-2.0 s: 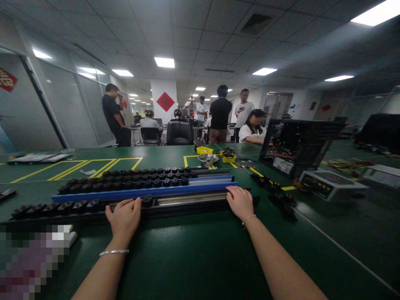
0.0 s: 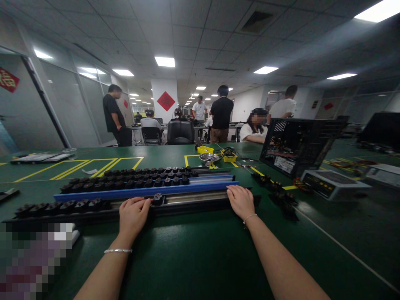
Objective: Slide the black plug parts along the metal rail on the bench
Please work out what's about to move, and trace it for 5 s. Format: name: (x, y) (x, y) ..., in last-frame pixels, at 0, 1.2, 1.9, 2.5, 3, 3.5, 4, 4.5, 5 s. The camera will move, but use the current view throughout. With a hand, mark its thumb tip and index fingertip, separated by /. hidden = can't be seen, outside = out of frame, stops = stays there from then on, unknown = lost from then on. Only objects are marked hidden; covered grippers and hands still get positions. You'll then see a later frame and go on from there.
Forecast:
black plug part: (157, 199) (162, 198) (164, 198) (166, 198) (168, 198) (170, 198) (172, 197) stops
left hand: (149, 200)/(151, 203) (154, 201)/(156, 201) (156, 202)/(158, 201) (158, 203)/(161, 201) (161, 204)/(164, 201) (163, 205)/(166, 201) (165, 206)/(168, 200) stops
right hand: (229, 190)/(226, 188) (229, 190)/(226, 188) (229, 189)/(226, 188) (229, 190)/(226, 188) (229, 190)/(226, 188) (228, 190)/(226, 188) (228, 191)/(226, 187) (193, 210)/(188, 198) (184, 213)/(177, 202)

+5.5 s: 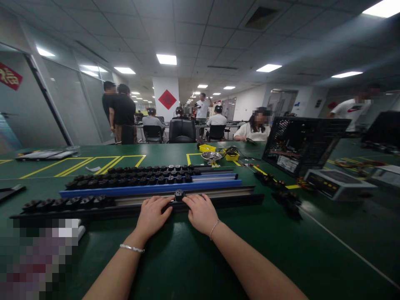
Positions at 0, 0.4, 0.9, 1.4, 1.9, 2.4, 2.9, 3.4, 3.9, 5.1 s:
black plug part: (179, 195) (180, 195) (181, 195) (183, 195) (186, 195) (187, 195) (187, 194) (189, 195) (189, 195) (193, 194)
right hand: (189, 210)/(181, 200) (190, 209)/(182, 200) (193, 210)/(184, 199) (195, 209)/(187, 199) (198, 209)/(189, 199) (200, 209)/(191, 199) (201, 209)/(191, 199) (201, 209)/(192, 199) (202, 208)/(193, 200) (204, 206)/(196, 200)

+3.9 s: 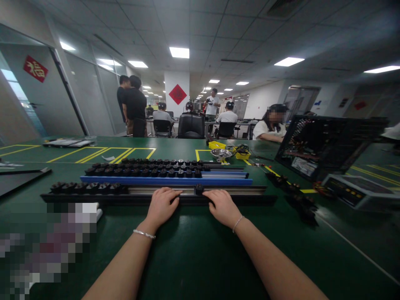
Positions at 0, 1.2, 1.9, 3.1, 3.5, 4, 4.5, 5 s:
black plug part: (199, 190) (203, 189) (205, 189) (210, 189) (211, 189) (213, 190) (215, 190) (217, 190)
right hand: (211, 204)/(203, 195) (214, 202)/(206, 195) (216, 200)/(208, 195) (223, 200)/(213, 195) (225, 200)/(214, 195) (225, 199)/(215, 195) (227, 198)/(218, 196) (229, 198)/(220, 196)

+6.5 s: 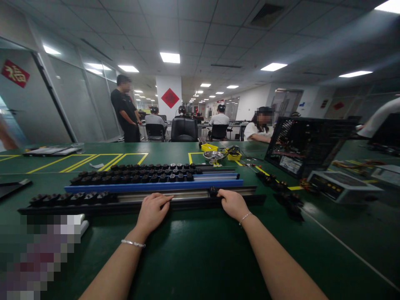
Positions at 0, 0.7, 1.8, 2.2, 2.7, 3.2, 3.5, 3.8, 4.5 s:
black plug part: (213, 193) (215, 192) (217, 192) (219, 192) (220, 192) (222, 192) (224, 192) (226, 191) (228, 191)
right hand: (224, 198)/(217, 198) (225, 197)/(218, 198) (227, 196)/(221, 197) (229, 196)/(223, 198) (230, 195)/(224, 197) (232, 195)/(226, 197) (234, 195)/(228, 197) (235, 195)/(229, 197) (222, 190)/(224, 189)

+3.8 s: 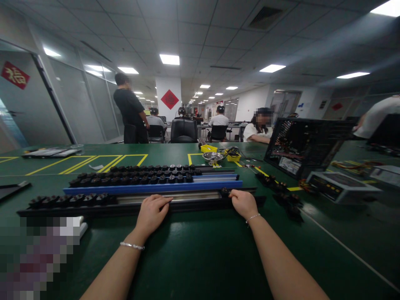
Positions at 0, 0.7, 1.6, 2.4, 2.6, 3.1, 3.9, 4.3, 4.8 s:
black plug part: (225, 193) (227, 192) (231, 191) (234, 191) (235, 191) (239, 190) (242, 190) (244, 190) (246, 190)
right hand: (235, 196)/(228, 198) (221, 192)/(224, 190) (228, 192)/(231, 185) (232, 192)/(233, 186) (232, 192)/(233, 186) (237, 192)/(237, 185) (240, 192)/(241, 185) (240, 191)/(245, 186) (241, 191)/(248, 187)

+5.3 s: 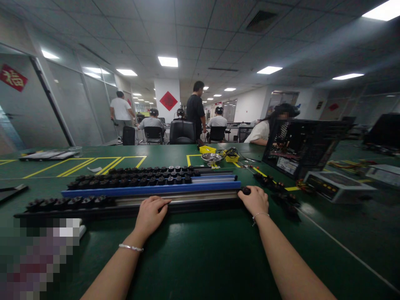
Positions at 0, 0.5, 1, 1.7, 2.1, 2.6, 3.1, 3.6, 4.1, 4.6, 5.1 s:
black plug part: (246, 191) (249, 191) (252, 191) (256, 191) (256, 191) (256, 191) (256, 190) (256, 190) (263, 190) stops
right hand: (242, 192)/(246, 188) (245, 192)/(248, 188) (246, 191)/(250, 188) (250, 191)/(254, 188) (250, 191)/(254, 187) (251, 191)/(254, 187) (252, 191)/(255, 187) (254, 191)/(257, 187) (259, 191)/(263, 187) stops

